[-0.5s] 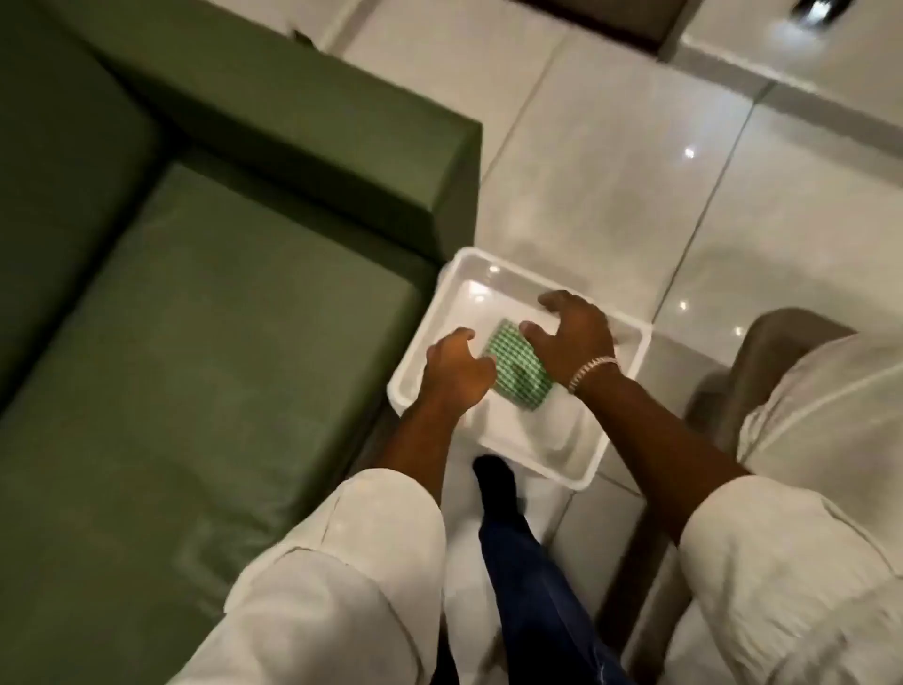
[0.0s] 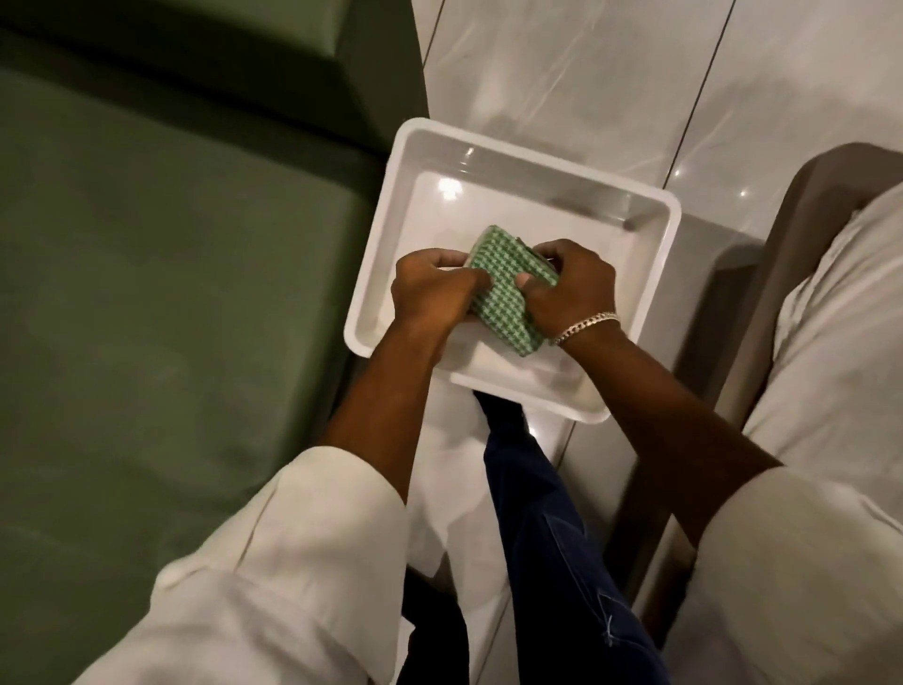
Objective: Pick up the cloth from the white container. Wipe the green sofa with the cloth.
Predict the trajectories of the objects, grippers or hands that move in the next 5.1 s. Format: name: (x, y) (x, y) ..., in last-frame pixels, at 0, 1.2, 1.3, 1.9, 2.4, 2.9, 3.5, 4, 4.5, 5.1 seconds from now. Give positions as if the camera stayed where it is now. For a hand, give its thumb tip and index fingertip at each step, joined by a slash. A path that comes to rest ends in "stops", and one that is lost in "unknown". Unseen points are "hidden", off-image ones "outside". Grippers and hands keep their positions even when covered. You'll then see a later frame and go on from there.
green checkered cloth: (508, 288) (323, 537) (311, 523) (314, 534) (318, 524) (324, 534) (328, 505) (345, 461) (356, 430) (359, 425)
left hand: (486, 285)/(477, 269) (338, 520)/(345, 496) (328, 519)/(339, 498) (286, 550)/(298, 504) (302, 563)/(291, 517) (306, 565)/(297, 517) (308, 556)/(299, 508) (315, 526)/(309, 476) (327, 499)/(319, 452) (320, 491)/(315, 446)
right hand: (523, 273)/(534, 253) (327, 526)/(323, 525) (317, 522)/(314, 521) (307, 522)/(328, 483) (306, 513)/(325, 478) (295, 537)/(315, 505) (306, 499)/(322, 463) (329, 455)/(343, 424) (343, 424)/(354, 391) (344, 422)/(350, 391)

